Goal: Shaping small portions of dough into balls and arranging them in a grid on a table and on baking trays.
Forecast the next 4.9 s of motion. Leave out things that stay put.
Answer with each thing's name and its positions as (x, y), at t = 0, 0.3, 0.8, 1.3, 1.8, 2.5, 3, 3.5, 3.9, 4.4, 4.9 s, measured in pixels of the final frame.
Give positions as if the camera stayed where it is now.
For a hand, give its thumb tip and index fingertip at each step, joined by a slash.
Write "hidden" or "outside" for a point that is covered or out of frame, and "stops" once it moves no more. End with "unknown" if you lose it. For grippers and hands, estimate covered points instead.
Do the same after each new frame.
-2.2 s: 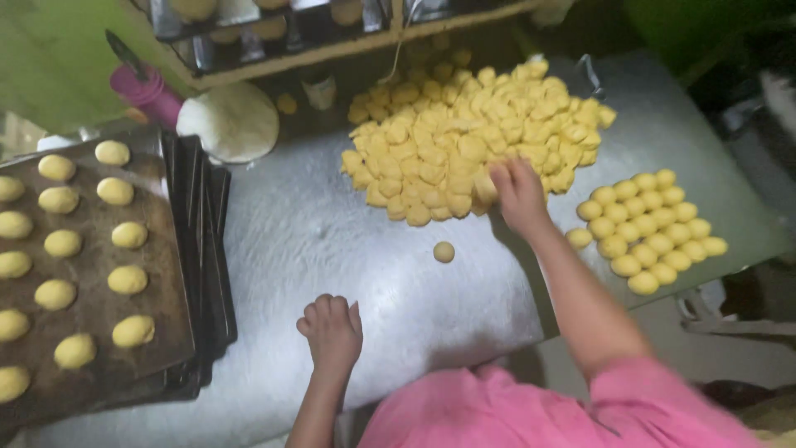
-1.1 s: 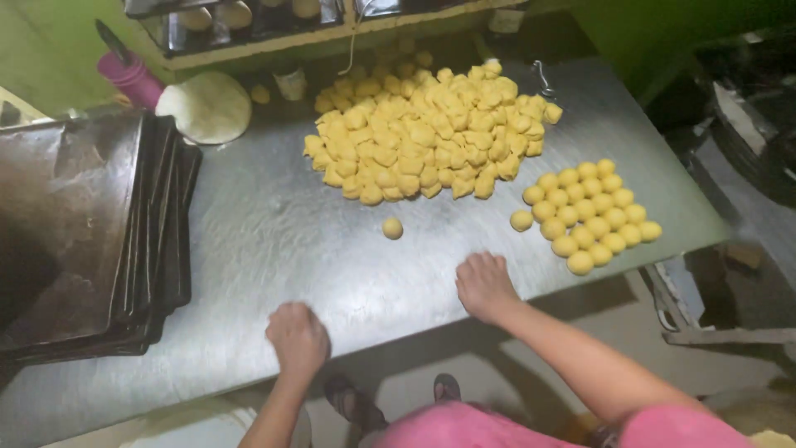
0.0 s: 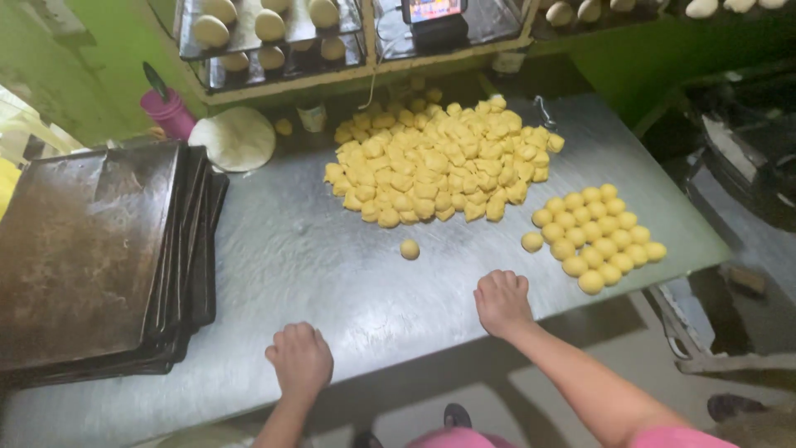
left hand: (315, 334)/(309, 340) (324, 315)/(323, 313) (309, 318)/(316, 315) (318, 300)/(314, 305) (314, 295)/(306, 290) (305, 288)/(305, 296) (301, 291)/(301, 292) (316, 297)/(317, 304) (333, 286)/(332, 292) (339, 275)/(338, 280) (357, 258)/(350, 266)
right hand: (478, 292)/(484, 294) (460, 273)/(468, 276) (470, 268)/(471, 272) (464, 262)/(470, 267) (452, 246)/(466, 258) (465, 259)/(479, 274) (468, 257)/(485, 265) (477, 262)/(487, 279) (469, 253)/(480, 269) (457, 261)/(468, 264) (452, 239)/(468, 248)

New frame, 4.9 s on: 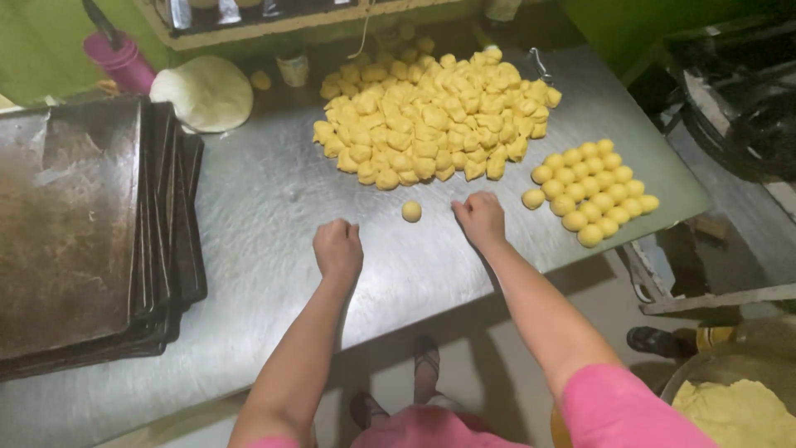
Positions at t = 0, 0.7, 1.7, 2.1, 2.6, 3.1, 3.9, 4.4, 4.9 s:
yellow dough ball: hidden (353, 248) outside outside stops
yellow dough ball: (412, 210) (412, 210) outside outside outside outside stops
yellow dough ball: hidden (452, 221) (193, 274) (46, 303) (57, 305) (66, 308) stops
yellow dough ball: hidden hidden hidden hidden hidden hidden (315, 240) (311, 300) hidden
yellow dough ball: hidden hidden hidden hidden hidden hidden (390, 107) (421, 176) hidden
left hand: (354, 228)/(347, 236) (359, 250)/(355, 239) outside outside (6, 323)/outside (314, 221)/(313, 189) (312, 248)/(306, 236) (325, 293)/(308, 303) (338, 249)/(322, 254)
right hand: (452, 204)/(469, 213) (449, 231)/(451, 206) (7, 318)/outside (4, 331)/outside (15, 344)/(9, 291) (336, 277)/(333, 270) (392, 110)/(391, 110) (416, 182)/(422, 175) (403, 234)/(417, 231)

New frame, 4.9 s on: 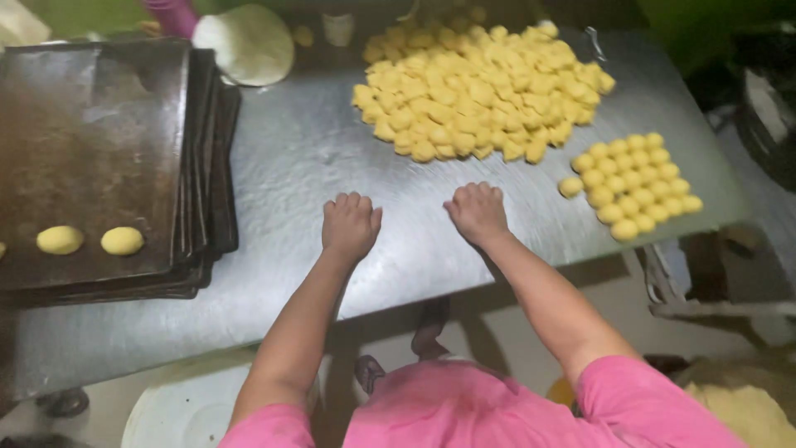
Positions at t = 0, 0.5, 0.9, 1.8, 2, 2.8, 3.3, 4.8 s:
left hand: (382, 211)/(365, 215) (389, 231)/(375, 239) (368, 220)/(353, 226) (362, 252)/(356, 256) (366, 218)/(356, 228) (357, 252)/(358, 248) (358, 245)/(358, 251) (364, 223)/(356, 233)
right hand: (446, 204)/(461, 203) (450, 200)/(462, 201) (465, 189)/(469, 186) (490, 213)/(489, 213) (461, 183)/(469, 189) (471, 213)/(478, 222) (468, 202)/(479, 216) (449, 210)/(461, 212)

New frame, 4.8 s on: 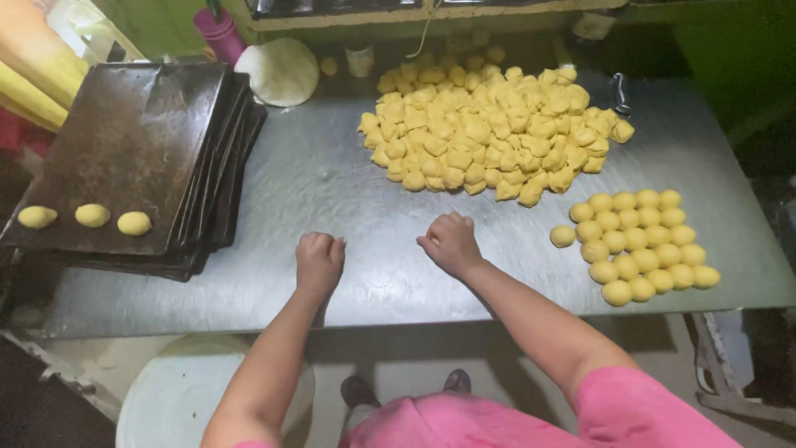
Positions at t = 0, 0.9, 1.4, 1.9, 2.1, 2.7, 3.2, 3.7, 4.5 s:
yellow dough piece: hidden hidden hidden (528, 249) (525, 266) (490, 267) (482, 252) (495, 245) (494, 261)
left hand: (339, 240)/(332, 248) (374, 246)/(381, 226) (422, 224)/(414, 192) (488, 141)/(487, 110) (506, 137)/(506, 119) (312, 259)/(304, 257) (475, 153)/(477, 136) (500, 123)/(495, 127) (311, 205)/(309, 211)
right hand: (418, 240)/(432, 243) (381, 252)/(391, 234) (511, 134)/(513, 108) (532, 253)/(533, 245) (525, 274)/(529, 261) (485, 268)/(495, 263) (473, 255)/(484, 249) (490, 249)/(496, 242) (493, 259)/(491, 255)

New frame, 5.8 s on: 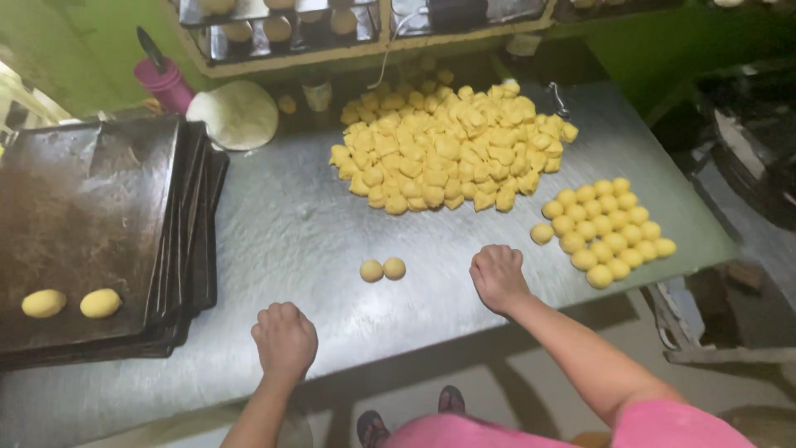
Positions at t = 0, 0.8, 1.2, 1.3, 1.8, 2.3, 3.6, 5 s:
left hand: (297, 318)/(293, 321) (303, 291)/(298, 296) (305, 273)/(298, 286) (310, 294)/(307, 305) (311, 266)/(307, 283) (320, 282)/(317, 294) (313, 267)/(306, 280) (309, 259)/(304, 272)
right hand: (475, 268)/(478, 272) (460, 248)/(462, 255) (448, 232)/(457, 239) (453, 253)/(458, 261) (439, 230)/(455, 238) (445, 245)/(461, 259) (459, 225)/(469, 238) (446, 226)/(457, 233)

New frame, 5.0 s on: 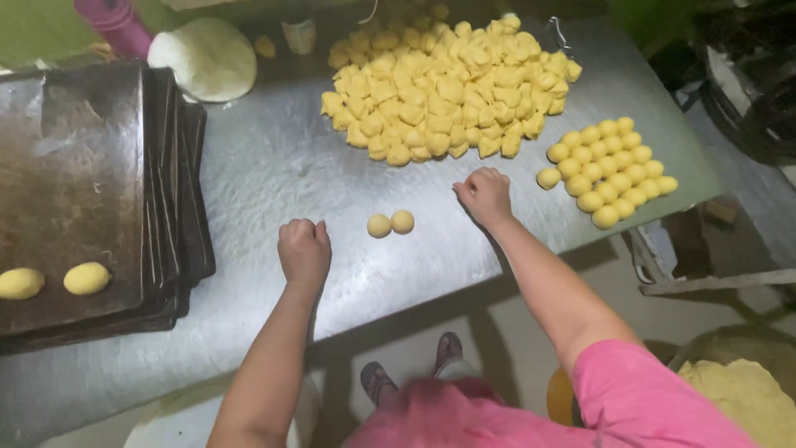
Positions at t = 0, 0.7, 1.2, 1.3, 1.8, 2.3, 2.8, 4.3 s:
yellow dough ball: (379, 225) (379, 225) (375, 227) (355, 208) (347, 210) (340, 212) stops
yellow dough ball: (402, 221) (402, 221) (389, 219) (371, 200) (363, 205) stops
yellow dough piece: hidden (449, 192) (419, 194) (413, 195) (379, 198) stops
yellow dough piece: hidden (324, 242) (321, 232) (321, 230) (318, 220) stops
yellow dough piece: hidden hidden hidden hidden hidden (502, 195) (517, 221) hidden
pale yellow dough piece: hidden hidden hidden hidden hidden (476, 89) (499, 66) hidden
left hand: (317, 226)/(313, 240) (323, 244)/(335, 230) (389, 233)/(381, 218) (369, 216)/(357, 195) (378, 205)/(365, 173) (457, 143)/(450, 121) (499, 99)/(496, 92) (322, 264)/(305, 267)
right hand: (458, 184)/(469, 191) (449, 198)/(447, 181) (391, 229)/(385, 203) (372, 207)/(366, 183) (435, 92)/(463, 97) (512, 195)/(522, 194) (510, 231)/(519, 217) (437, 206)/(451, 204)

